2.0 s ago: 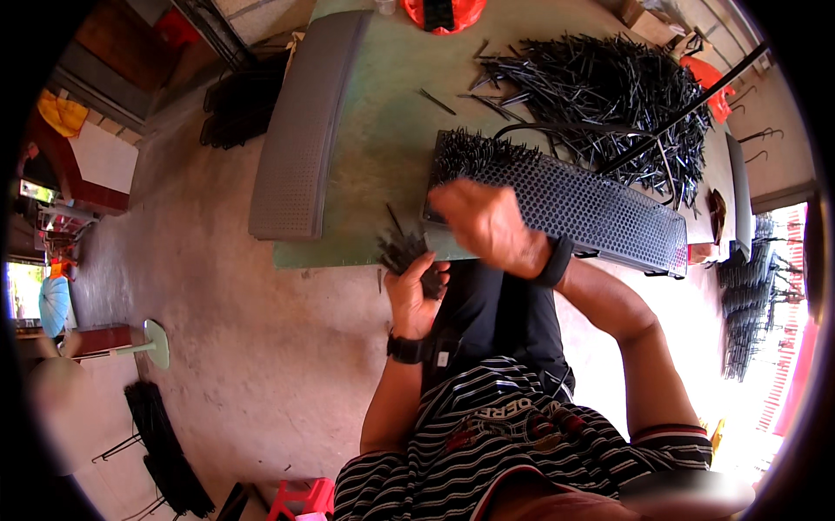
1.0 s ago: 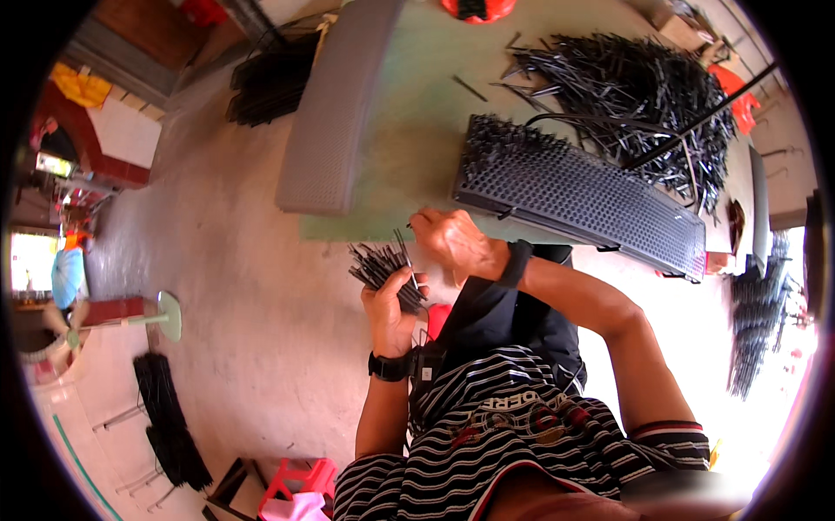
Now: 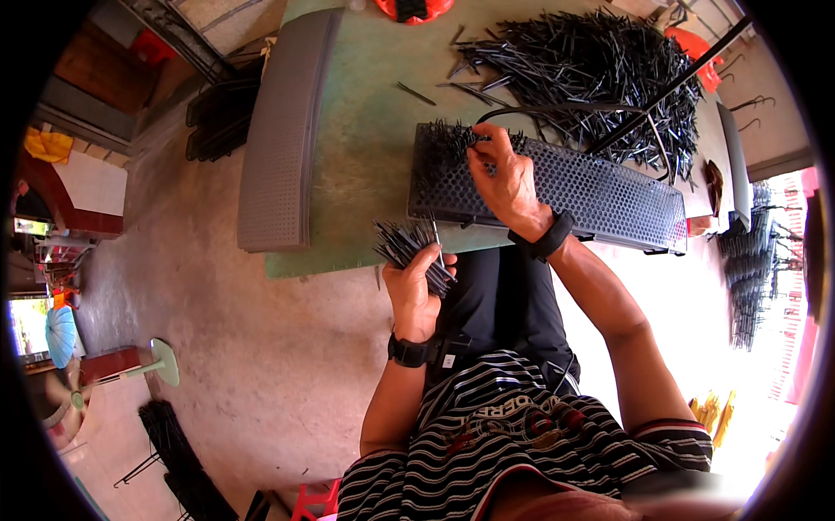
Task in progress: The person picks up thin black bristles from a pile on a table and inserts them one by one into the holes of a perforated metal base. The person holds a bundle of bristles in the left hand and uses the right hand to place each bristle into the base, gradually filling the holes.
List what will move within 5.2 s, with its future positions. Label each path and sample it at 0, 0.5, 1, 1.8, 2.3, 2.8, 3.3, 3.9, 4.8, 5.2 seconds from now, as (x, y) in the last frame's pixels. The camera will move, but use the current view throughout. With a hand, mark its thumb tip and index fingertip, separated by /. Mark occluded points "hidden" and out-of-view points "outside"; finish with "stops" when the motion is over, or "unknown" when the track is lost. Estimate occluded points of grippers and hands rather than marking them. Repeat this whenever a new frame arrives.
bundle of thin black bristles: (414, 253) (415, 254) (421, 248) (421, 249) (422, 250) (428, 247) (431, 255) (437, 253) (424, 252) (427, 255)
left hand: (436, 244)/(430, 243) (439, 243)/(433, 239) (446, 243)/(441, 235) (444, 238)/(440, 230) (442, 241)/(439, 243) (453, 245)/(452, 241) (454, 252)/(450, 244) (462, 255)/(456, 250) (450, 248)/(446, 238) (453, 257)/(449, 245)
right hand: (475, 154)/(479, 130) (460, 164)/(460, 154) (472, 158)/(477, 145) (450, 203)/(453, 204) (455, 162)/(458, 153) (445, 207)/(445, 201) (466, 157)/(467, 151) (443, 208)/(454, 210) (457, 181)/(455, 189) (460, 184)/(460, 195)

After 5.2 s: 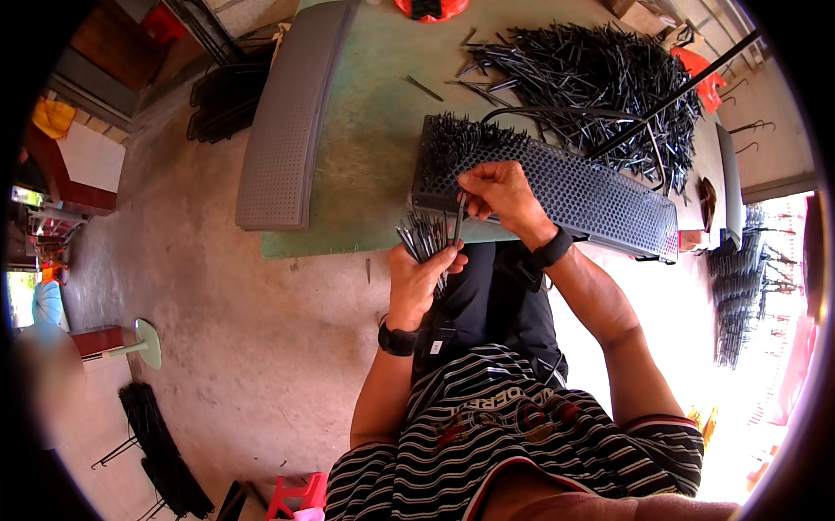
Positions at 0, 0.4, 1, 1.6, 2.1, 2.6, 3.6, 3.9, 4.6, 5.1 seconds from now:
bundle of thin black bristles: (427, 242) (405, 253) (401, 253) (403, 252) (406, 250) (406, 253) (456, 241) (455, 239) stops
left hand: (452, 245)/(449, 234) (429, 253)/(424, 245) (423, 247)/(419, 240) (426, 248)/(421, 240) (429, 250)/(423, 237) (429, 249)/(428, 244) (477, 250)/(477, 240) (476, 245)/(475, 237) stops
right hand: (463, 176)/(462, 186) (468, 149)/(474, 139) (451, 153)/(459, 144) (441, 163)/(450, 159) (454, 162)/(462, 147) (439, 173)/(441, 166) (511, 133)/(518, 125) (491, 135)/(495, 129) (487, 132)/(491, 122) (486, 151)/(492, 143)

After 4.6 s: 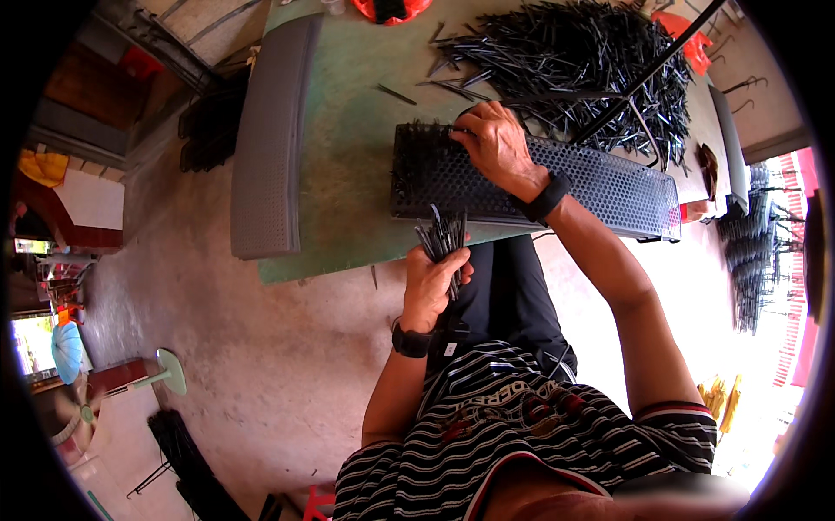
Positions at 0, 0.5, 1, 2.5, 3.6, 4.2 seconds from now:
bundle of thin black bristles: (444, 244) (442, 241) (452, 239) (433, 245) stops
left hand: (466, 249)/(466, 240) (465, 248)/(464, 237) (475, 249)/(473, 239) (452, 238)/(451, 236) (447, 245)/(445, 242) (454, 246)/(450, 247)
right hand: (459, 134)/(463, 123) (460, 154)/(466, 145) (464, 158)/(467, 166) (465, 125)/(470, 119) (456, 135)/(461, 129) (451, 172)/(457, 178)

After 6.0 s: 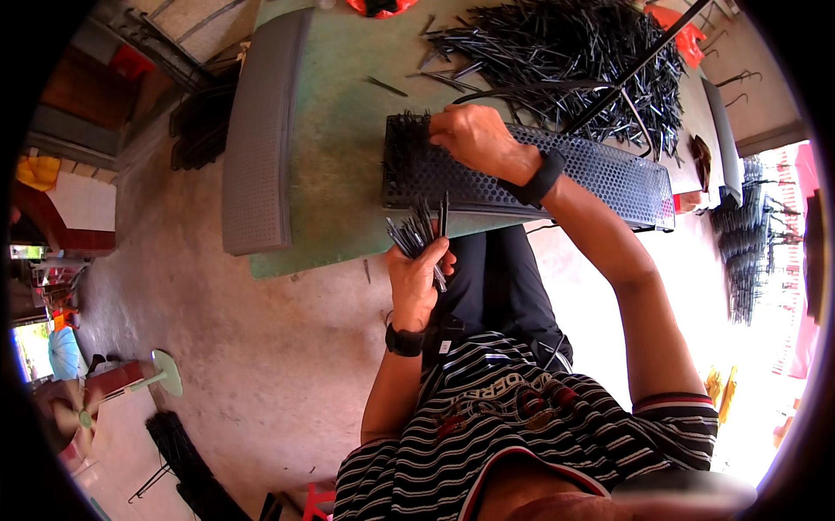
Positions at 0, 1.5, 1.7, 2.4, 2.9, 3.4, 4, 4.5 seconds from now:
left hand: (446, 238)/(441, 228) (448, 236)/(445, 229) (453, 237)/(449, 229) (444, 229)/(441, 218) (435, 224)/(430, 215) (435, 229)/(430, 221) stops
right hand: (437, 141)/(440, 135) (435, 151)/(441, 146) (435, 213)/(440, 206) (450, 173)/(455, 182) (458, 152)/(454, 149) (438, 139)/(440, 131) (448, 144)/(449, 130) (435, 154)/(433, 147)

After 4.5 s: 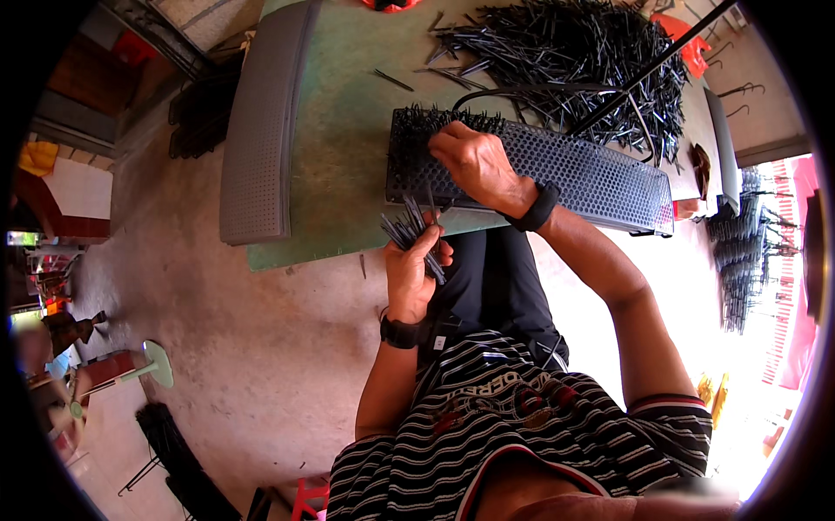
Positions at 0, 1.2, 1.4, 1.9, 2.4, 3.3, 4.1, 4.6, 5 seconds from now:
left hand: (435, 228)/(433, 218) (423, 214)/(426, 207) (440, 223)/(439, 214) (436, 224)/(435, 216) (422, 225)/(416, 215) stops
right hand: (440, 150)/(439, 143) (450, 269)/(442, 242) (452, 206)/(456, 193) (442, 207)/(444, 199) (445, 145)/(449, 128) (426, 182)/(426, 180) (428, 158)/(430, 146) (429, 154)/(426, 149) (441, 163)/(447, 157)

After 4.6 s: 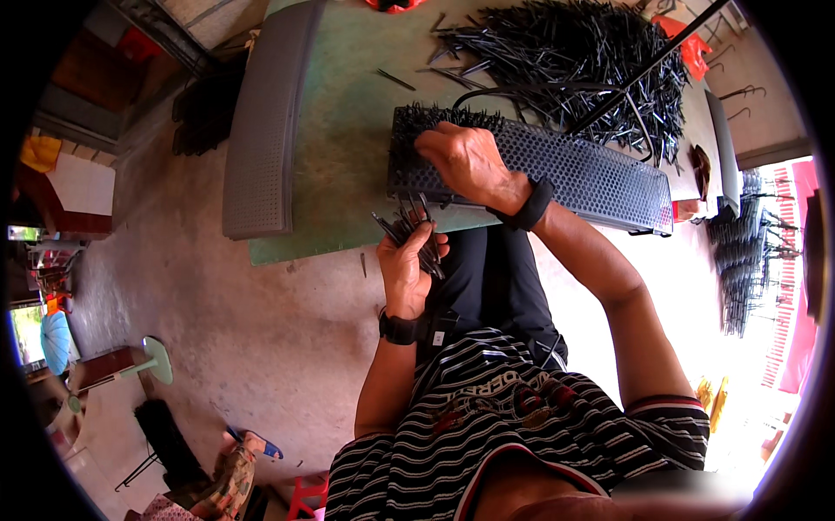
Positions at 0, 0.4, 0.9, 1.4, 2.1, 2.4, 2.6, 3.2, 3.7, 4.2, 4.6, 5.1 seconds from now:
bundle of thin black bristles: (412, 233) (414, 233) (408, 234) (412, 233) (410, 238) (427, 236) (422, 239) (410, 240) (439, 226) (438, 221) (433, 216) (425, 217)
left hand: (426, 222)/(421, 214) (428, 221)/(423, 212) (423, 223)/(418, 215) (426, 219)/(422, 210) (419, 226)/(419, 217) (445, 230)/(444, 220) (439, 232)/(437, 223) (420, 230)/(423, 219) (456, 219)/(458, 209) (458, 210)/(456, 201) (448, 216)/(446, 202) (436, 214)/(435, 205)
right hand: (430, 150)/(427, 146) (442, 160)/(447, 154) (421, 164)/(439, 161) (445, 159)/(447, 147) (420, 166)/(426, 158) (435, 171)/(437, 168) (447, 143)/(447, 134) (423, 166)/(424, 158) (468, 175)/(464, 178) (481, 206)/(484, 200) (489, 129)/(487, 118) (473, 123)/(469, 112)

